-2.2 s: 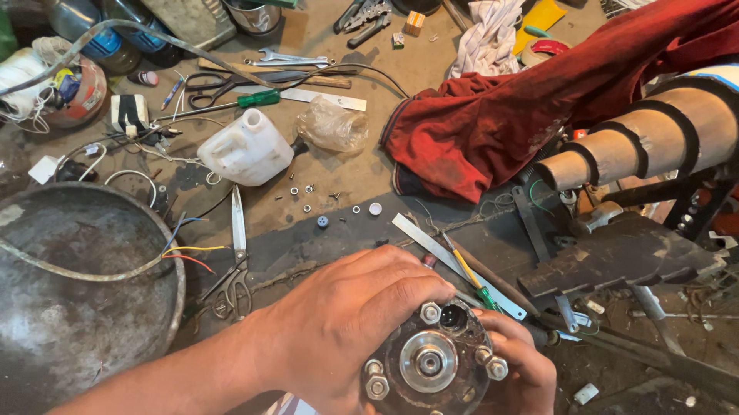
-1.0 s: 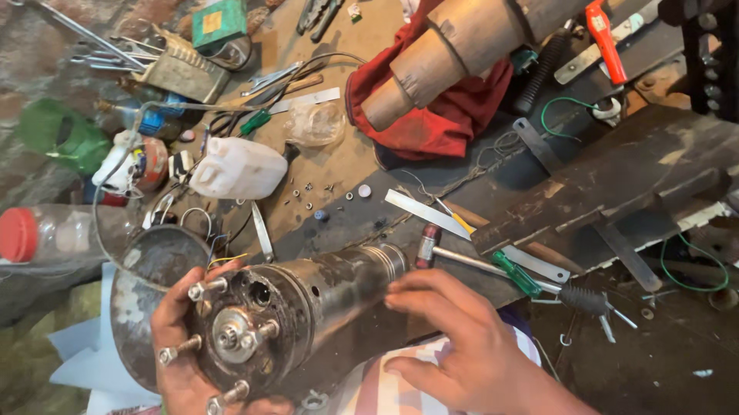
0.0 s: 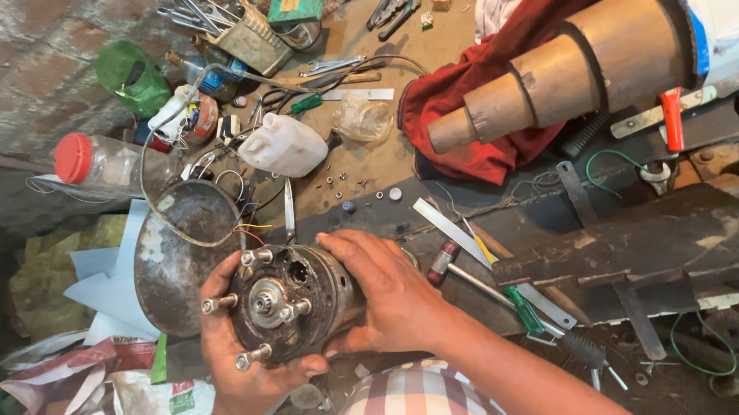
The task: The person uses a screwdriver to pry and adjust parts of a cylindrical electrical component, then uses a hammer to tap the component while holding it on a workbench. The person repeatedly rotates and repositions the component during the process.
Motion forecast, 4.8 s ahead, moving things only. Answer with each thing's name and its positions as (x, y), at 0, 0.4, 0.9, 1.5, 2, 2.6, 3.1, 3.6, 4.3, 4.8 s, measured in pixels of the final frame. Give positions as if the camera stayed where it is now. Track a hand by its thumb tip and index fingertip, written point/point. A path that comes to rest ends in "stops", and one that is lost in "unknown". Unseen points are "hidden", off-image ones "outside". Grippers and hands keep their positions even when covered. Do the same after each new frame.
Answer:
cylindrical metal motor with four studs: (306, 297) (307, 294) (308, 297) (307, 295) (309, 297) (284, 303) (288, 305) (288, 296) (320, 288) (319, 265)
left hand: (315, 371)/(235, 258) (314, 360)/(235, 251) (314, 348)/(238, 258) (318, 340)/(229, 270) (319, 339)/(229, 275) (332, 340)/(245, 276) (242, 292)/(295, 261) (325, 353)/(246, 275) (318, 335)/(238, 270) (316, 289)/(279, 240)
right hand: (336, 351)/(323, 235) (335, 351)/(322, 235) (323, 351)/(315, 239) (328, 349)/(317, 239) (331, 347)/(313, 234) (287, 344)/(262, 243) (293, 323)/(270, 243) (288, 335)/(277, 227) (446, 355)/(439, 313) (603, 397)/(614, 361)

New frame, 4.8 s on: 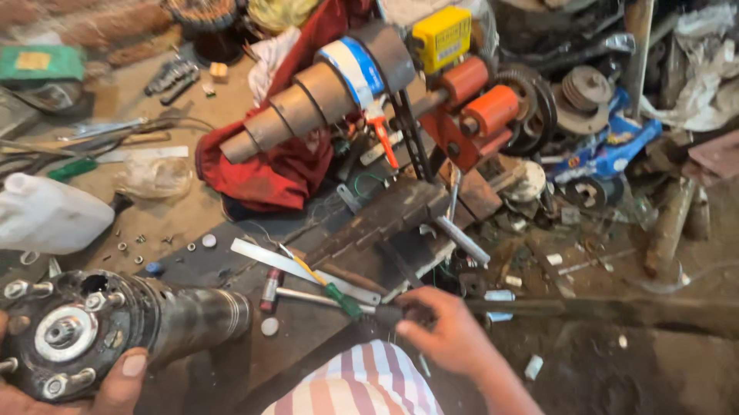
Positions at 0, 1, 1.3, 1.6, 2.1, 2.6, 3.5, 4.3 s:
cylindrical metal motor with four studs: (127, 326) (138, 326) (139, 326) (139, 323) (150, 328) (137, 334) (137, 328) (134, 322)
heavy steel sledge hammer: hidden hidden (471, 229) (441, 265) (273, 217) hidden outside outside
left hand: (127, 353)/(58, 314) (141, 358)/(23, 309) (138, 362)/(15, 315) (141, 356)/(15, 315) (161, 332)/(29, 294) (162, 334)/(19, 297) (168, 332)/(26, 299) (173, 331)/(50, 298)
right hand: (399, 324)/(400, 301) (444, 207)/(447, 192) (446, 238)/(444, 218) (434, 278)/(421, 257) (285, 273)/(244, 247) unknown

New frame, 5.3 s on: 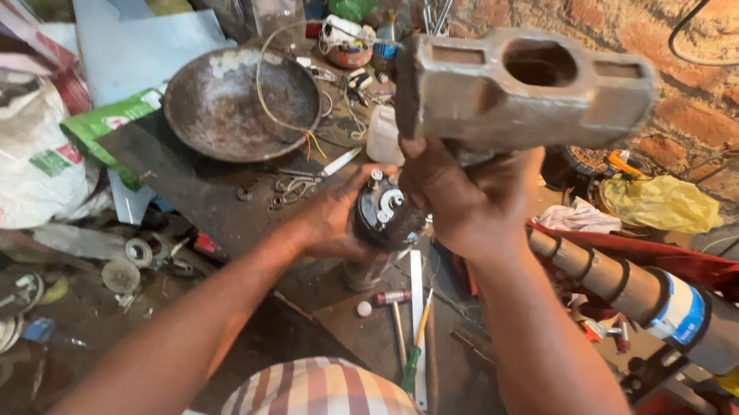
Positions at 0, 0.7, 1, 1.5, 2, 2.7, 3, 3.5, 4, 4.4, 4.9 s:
heavy steel sledge hammer: (497, 133) (475, 70) (454, 89) (445, 85) (543, 105) (502, 152) (523, 129) (557, 143) (439, 97) (448, 84) (406, 110)
left hand: (388, 260)/(394, 173) (389, 266)/(390, 166) (386, 264)/(391, 166) (392, 265)/(392, 165) (386, 261)/(392, 171) (388, 265)/(393, 166) (355, 203)/(398, 167) (387, 266)/(389, 163) (404, 257)/(384, 173) stops
right hand: (411, 128)/(434, 125) (409, 76)/(421, 92) (383, 91)/(398, 87) (382, 90)/(395, 105) (487, 80)/(491, 140) (440, 146)/(470, 121) (473, 117)/(496, 111) (505, 115)/(510, 156) (379, 84)/(401, 93) (387, 83)/(387, 97) (349, 93)/(365, 116)

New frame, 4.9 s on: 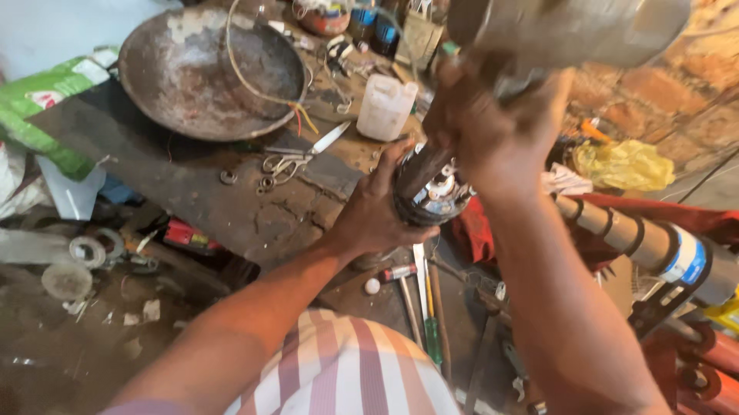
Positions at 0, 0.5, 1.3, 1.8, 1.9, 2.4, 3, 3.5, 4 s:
cylindrical metal motor with four studs: (420, 202) (420, 201) (411, 205) (412, 209) (414, 207) (419, 203) (418, 200) (440, 200) (436, 218)
heavy steel sledge hammer: (525, 69) (520, 75) (631, 122) (644, 71) (616, 48) (562, 15) (588, 15) (584, 260) (435, 305)
left hand: (433, 229)/(409, 138) (430, 228)/(402, 133) (407, 177)/(437, 165) (414, 188)/(425, 163) (418, 192)/(426, 166) (421, 194)/(426, 169) (416, 193)/(424, 162) (417, 233)/(475, 155) (404, 233)/(438, 165)
right hand: (459, 50)/(465, 77) (452, 69)/(466, 60) (553, 108)/(570, 93) (572, 52)/(597, 47) (560, 19)/(596, 38) outside (518, 6)/outside (524, 255)/(544, 239) (415, 318)/(429, 299)

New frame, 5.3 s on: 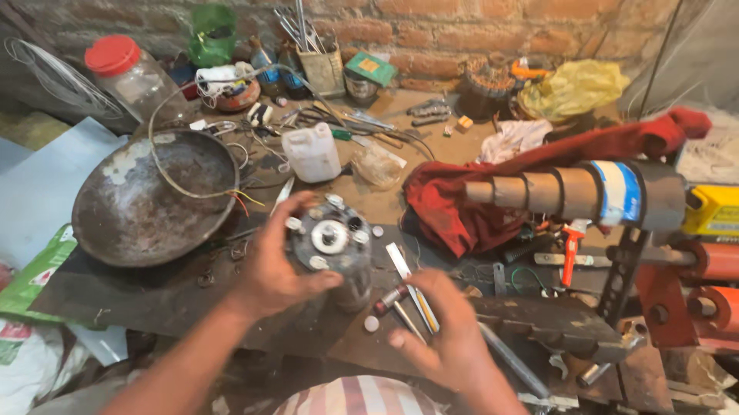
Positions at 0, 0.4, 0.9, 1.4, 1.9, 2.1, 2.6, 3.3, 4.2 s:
cylindrical metal motor with four studs: (335, 254) (331, 237) (331, 234) (329, 239) (342, 255) (343, 263) (345, 272) (330, 247) (330, 247)
heavy steel sledge hammer: (491, 340) (491, 340) (491, 340) (491, 340) (491, 340) (491, 340) (472, 331) (437, 357) (455, 366)
left hand: (336, 279)/(307, 193) (344, 261)/(334, 196) (346, 256)/(334, 193) (309, 303)/(333, 186) (299, 276)/(360, 233) (301, 270)/(363, 240) (301, 267)/(348, 239) (315, 291)/(330, 214) (313, 267)/(289, 176)
right hand: (393, 335)/(412, 283) (327, 230)/(334, 192) (342, 203)/(340, 191) (395, 333)/(405, 315) (471, 344)/(492, 326) (468, 339)/(487, 338) (472, 341)/(485, 334) (444, 383)/(461, 368) (454, 387)/(472, 377)

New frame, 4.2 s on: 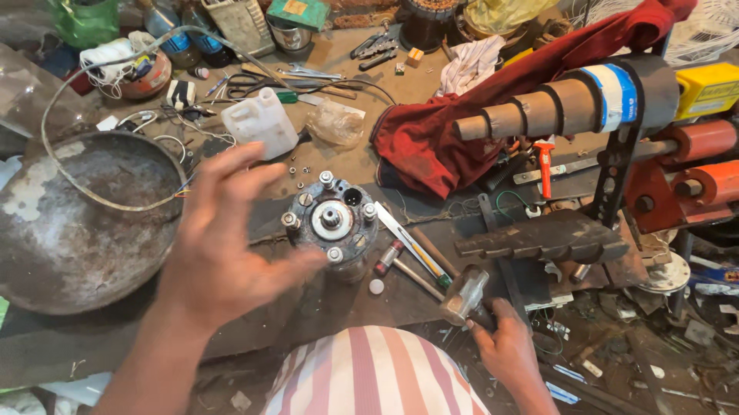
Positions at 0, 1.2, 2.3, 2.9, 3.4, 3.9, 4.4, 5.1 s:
cylindrical metal motor with four studs: (335, 228) (335, 228) (338, 225) (339, 227) (339, 232) (355, 239) (355, 244) (344, 226)
heavy steel sledge hammer: (473, 304) (482, 293) (484, 269) (495, 268) (507, 268) (507, 268) (507, 268) (481, 270)
left hand: (329, 260)/(271, 164) (268, 233)/(246, 202) (297, 238)/(281, 222) (321, 221)/(284, 232) (325, 234)/(289, 217) (329, 294)/(385, 189) (313, 279)/(349, 204) (345, 265)/(315, 254)
right hand: (472, 321)/(485, 307) (486, 308)/(500, 292) (474, 299)/(489, 279) (356, 228)/(391, 220) (365, 239)/(399, 223) (428, 288)/(442, 284) (437, 305)/(449, 301) (471, 280)/(486, 267)

